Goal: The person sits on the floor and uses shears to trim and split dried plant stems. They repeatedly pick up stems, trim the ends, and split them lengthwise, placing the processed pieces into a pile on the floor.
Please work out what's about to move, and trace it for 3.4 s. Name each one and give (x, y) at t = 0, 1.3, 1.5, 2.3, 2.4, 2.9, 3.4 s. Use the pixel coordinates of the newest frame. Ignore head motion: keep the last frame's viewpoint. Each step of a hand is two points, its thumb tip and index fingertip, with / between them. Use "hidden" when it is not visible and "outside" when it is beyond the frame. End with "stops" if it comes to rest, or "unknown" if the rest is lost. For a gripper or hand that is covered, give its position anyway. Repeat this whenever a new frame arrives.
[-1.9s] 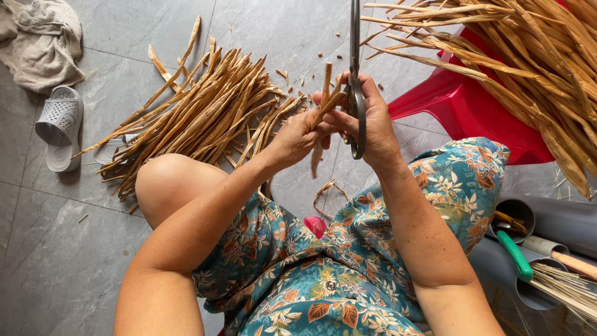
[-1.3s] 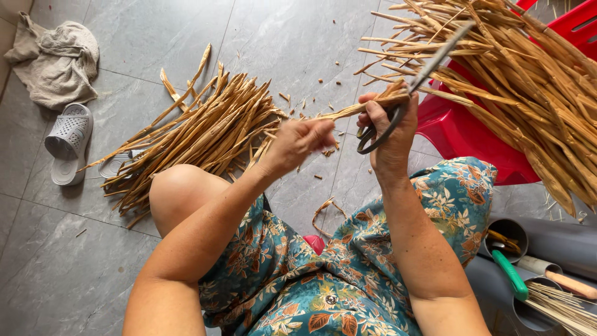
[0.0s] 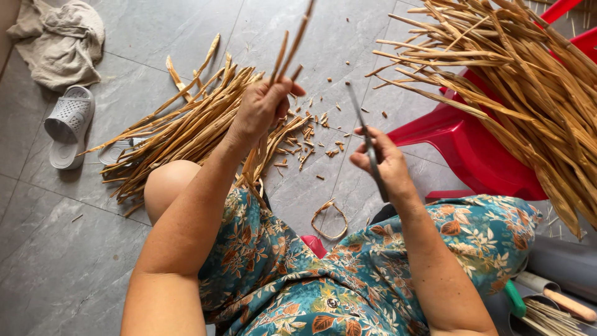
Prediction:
dark metal shears: (367, 138) (351, 136) (353, 134) (386, 123) (394, 117) (362, 128) (305, 140)
small bunch of dried stems: (268, 103) (284, 119) (288, 126) (277, 119) (280, 121) (272, 110) (259, 90)
left hand: (289, 80)/(299, 97) (314, 114)/(319, 127) (317, 125)/(324, 139) (300, 115)/(306, 130) (304, 122)/(309, 136) (289, 98)/(299, 113) (215, 24)/(243, 42)
right hand: (351, 157)/(357, 130) (339, 156)/(341, 147) (343, 158)/(342, 140) (378, 135)/(370, 121) (389, 130)/(378, 117) (345, 141)/(351, 126) (291, 164)/(304, 138)

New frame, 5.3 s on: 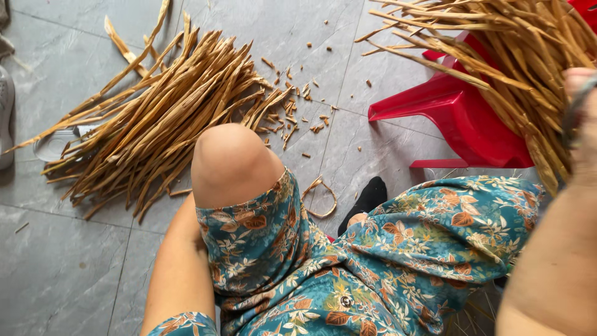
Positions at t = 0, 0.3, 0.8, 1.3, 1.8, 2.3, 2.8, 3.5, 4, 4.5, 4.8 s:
dark metal shears: hidden (454, 80) (417, 77) (410, 71) (444, 51) (479, 43) (443, 43) (456, 47) (469, 53) (459, 53) (447, 54)
small bunch of dried stems: (259, 110) (259, 110) (272, 109) (244, 81) (301, 36) (354, 95) (356, 84) (361, 109) (357, 95) (351, 95) (344, 103)
left hand: (233, 129)/(227, 119) (247, 132)/(239, 117) (266, 125)/(253, 100) (261, 76)/(252, 72) (326, 48)/(320, 32) (354, 100)/(352, 107) (360, 92)/(365, 90) (366, 104)/(381, 101) (363, 104)/(363, 68) (372, 106)/(360, 68) (369, 108)/(369, 89)

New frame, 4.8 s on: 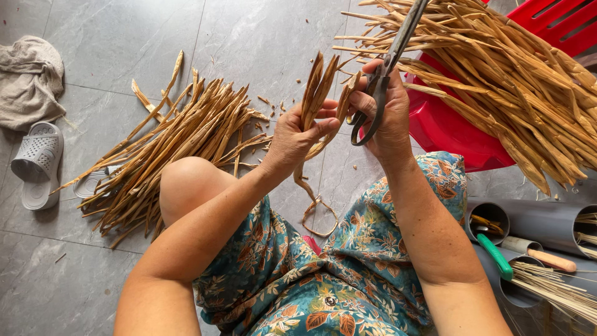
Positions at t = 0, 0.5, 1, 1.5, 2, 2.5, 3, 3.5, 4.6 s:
dark metal shears: (384, 71) (344, 99) (328, 104) (326, 107) (367, 84) (379, 79) (366, 84) (369, 83) (330, 112)
small bunch of dried stems: (310, 121) (297, 121) (299, 121) (296, 121) (306, 122) (318, 128) (310, 126) (310, 125) (298, 121)
left hand: (331, 123)/(333, 108) (307, 100)/(311, 96) (308, 97)/(310, 96) (304, 97)/(305, 96) (321, 110)/(322, 108) (334, 125)/(337, 123) (327, 118)/(327, 122) (329, 120)/(328, 118) (313, 101)/(313, 99)
right hand: (353, 94)/(367, 70) (321, 128)/(339, 93) (306, 134)/(330, 102) (308, 129)/(323, 112) (335, 105)/(351, 88) (350, 101)/(362, 79) (341, 110)/(347, 84) (338, 107)/(349, 84) (310, 134)/(323, 109)

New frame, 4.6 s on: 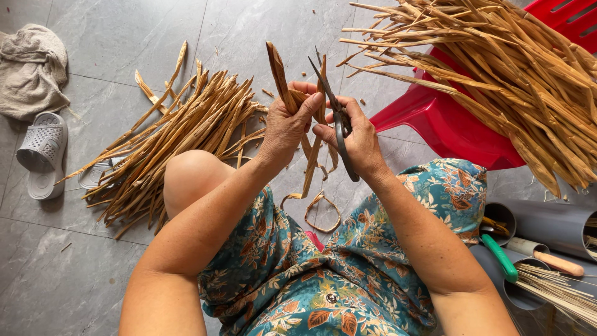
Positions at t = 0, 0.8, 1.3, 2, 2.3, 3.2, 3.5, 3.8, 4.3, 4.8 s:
dark metal shears: (336, 107) (332, 106) (338, 97) (362, 82) (377, 78) (374, 82) (378, 79) (340, 98) (328, 102) (327, 104)
small bunch of dried stems: (302, 117) (301, 116) (304, 115) (317, 129) (330, 128) (306, 132) (305, 130) (299, 124) stops
left hand: (318, 96)/(318, 94) (314, 95)/(316, 95) (322, 101)/(329, 96) (340, 125)/(339, 127) (340, 129)/(341, 126) (335, 113)/(335, 108) (325, 105)/(326, 104) (310, 88)/(311, 83) (308, 87)/(307, 83) (310, 89)/(308, 87)
right hand: (314, 131)/(329, 104) (316, 125)/(328, 116) (322, 120)/(331, 97) (336, 106)/(354, 85) (348, 101)/(363, 79) (344, 104)/(358, 79) (347, 99)/(361, 77) (319, 122)/(337, 92) (305, 129)/(328, 101) (307, 125)/(323, 111)

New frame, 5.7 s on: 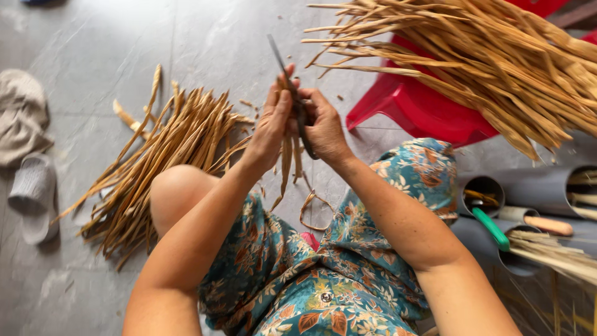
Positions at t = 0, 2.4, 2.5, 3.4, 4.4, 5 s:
dark metal shears: (293, 93) (509, 99) (488, 94) (432, 71) (360, 69) (375, 71)
small bunch of dried stems: hidden hidden hidden (218, 143) (173, 90) (309, 124)
right hand: (285, 118)/(292, 93) (518, 104)/(506, 92) (496, 99)/(485, 89) (426, 85)/(422, 83) (346, 76)/(349, 67) (341, 95)/(364, 69)

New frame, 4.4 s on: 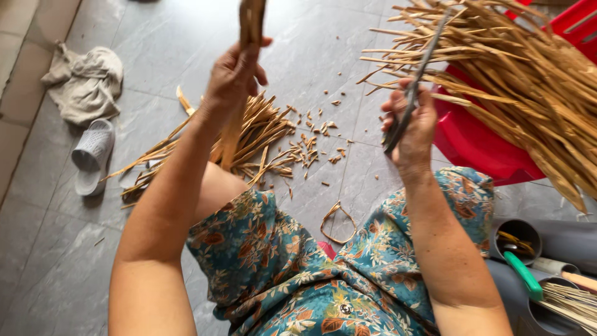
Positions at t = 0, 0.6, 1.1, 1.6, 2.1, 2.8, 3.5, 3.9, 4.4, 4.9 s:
dark metal shears: (413, 89) (430, 91) (426, 89) (412, 91) (367, 117) (360, 120) (380, 107) (389, 102) (411, 100) (421, 96)
small bunch of dried stems: (243, 79) (355, 132) (352, 133) (349, 131) (334, 128) (333, 126) (337, 134) (345, 136) (344, 139) (352, 147)
left hand: (257, 52)/(270, 46) (369, 137)/(372, 128) (369, 136)/(371, 130) (368, 128)/(369, 126) (345, 107)/(345, 107) (344, 105)/(346, 107) (341, 108)/(355, 108) (355, 124)/(367, 117) (361, 135)/(365, 133) (358, 134)/(364, 143)
right hand: (399, 93)/(403, 86) (392, 108)/(418, 88) (386, 107)/(412, 86) (380, 110)/(399, 89) (345, 137)/(361, 111) (341, 134)/(350, 120) (356, 124)/(367, 110) (363, 119)/(377, 106) (379, 112)/(397, 99) (390, 109)/(403, 93)

